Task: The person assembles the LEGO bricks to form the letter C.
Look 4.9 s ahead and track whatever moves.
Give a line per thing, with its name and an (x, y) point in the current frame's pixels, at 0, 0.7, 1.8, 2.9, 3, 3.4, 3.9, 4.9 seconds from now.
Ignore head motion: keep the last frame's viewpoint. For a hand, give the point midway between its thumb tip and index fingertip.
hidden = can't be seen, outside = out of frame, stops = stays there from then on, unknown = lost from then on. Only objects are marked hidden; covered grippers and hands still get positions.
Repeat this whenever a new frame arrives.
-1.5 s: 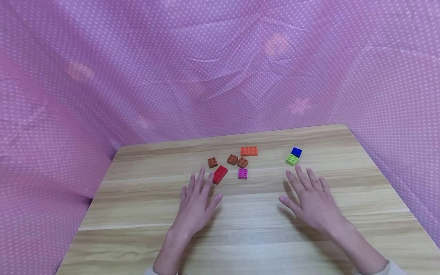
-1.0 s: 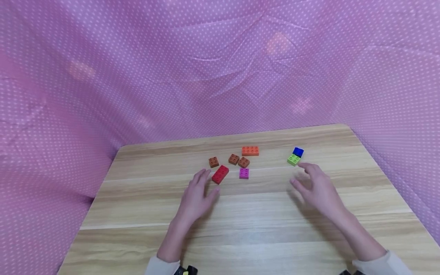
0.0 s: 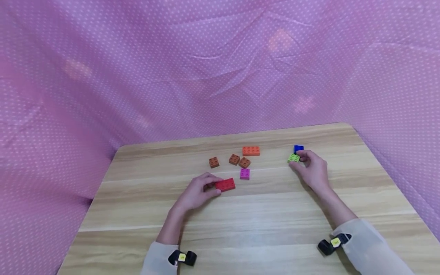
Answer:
long red brick: (225, 185) (255, 196) (257, 191) stops
lime green square brick: (294, 159) (281, 174) (268, 187) stops
magenta square brick: (245, 174) (245, 174) (245, 174) (245, 174) (245, 174) (246, 176) (242, 178) (246, 189)
left hand: (220, 186) (249, 194) (251, 190) (238, 175) (238, 174) (242, 178) (240, 179) (247, 189)
right hand: (290, 157) (277, 173) (262, 189) stops

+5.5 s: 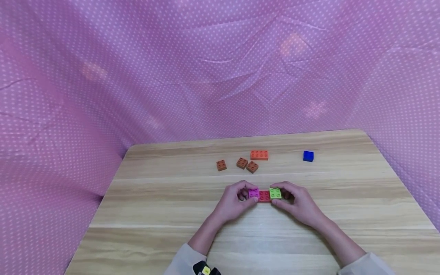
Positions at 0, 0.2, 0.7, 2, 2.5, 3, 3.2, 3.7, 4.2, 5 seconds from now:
brown square brick: (221, 165) (221, 165) (221, 165) (222, 166) (225, 166) (246, 186) (250, 189) stops
left hand: (254, 195) (254, 194) (246, 185) (218, 166) (220, 166) (240, 185) (244, 189) (249, 191) (251, 188) (253, 189)

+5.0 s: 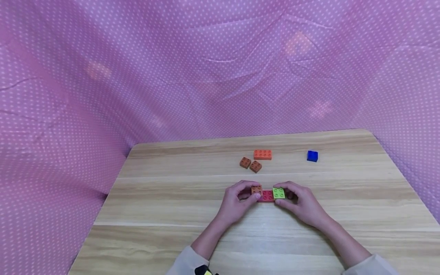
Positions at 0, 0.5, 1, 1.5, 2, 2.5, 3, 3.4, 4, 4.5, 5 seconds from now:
brown square brick: (245, 163) (245, 163) (245, 163) (245, 163) (245, 163) (245, 165) (246, 165) (253, 182) (257, 188) stops
left hand: (257, 190) (257, 191) (257, 190) (245, 175) (237, 157) (242, 163) (244, 164) (250, 180) (255, 188) stops

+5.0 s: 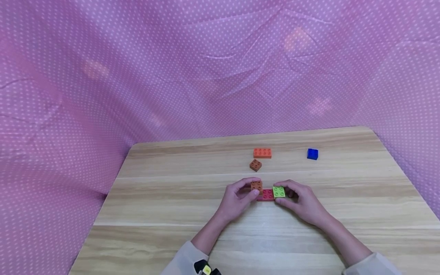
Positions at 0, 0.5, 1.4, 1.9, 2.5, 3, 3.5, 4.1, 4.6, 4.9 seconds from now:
brown square brick: (256, 165) (256, 165) (256, 165) (256, 165) (255, 164) (256, 168) (252, 165) (255, 182) (258, 184) (259, 183)
left hand: (256, 185) (258, 186) (250, 178) (234, 156) (249, 163) (252, 167) (248, 166) (249, 180) (255, 184) (255, 180)

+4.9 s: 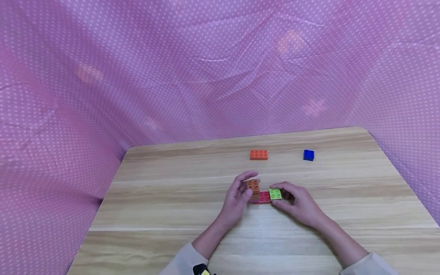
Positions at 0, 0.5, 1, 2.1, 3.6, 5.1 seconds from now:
long orange brick: (259, 154) (259, 154) (259, 154) (259, 154) (259, 154) (267, 164)
right hand: (268, 195) (268, 194) (269, 195) (269, 194) (265, 159) (258, 165)

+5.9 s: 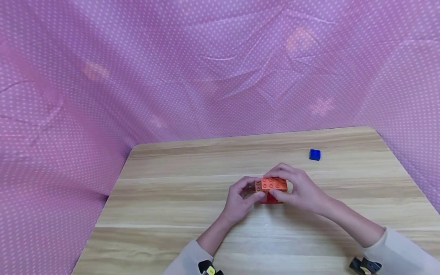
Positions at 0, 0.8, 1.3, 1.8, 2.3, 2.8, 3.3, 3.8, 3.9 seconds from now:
blue square brick: (315, 154) (315, 154) (315, 154) (315, 154) (315, 154) (315, 154) (315, 154) (311, 157) (307, 159)
right hand: (263, 185) (264, 185) (263, 185) (262, 184) (265, 181) (303, 151) (311, 151) (305, 157) (301, 160)

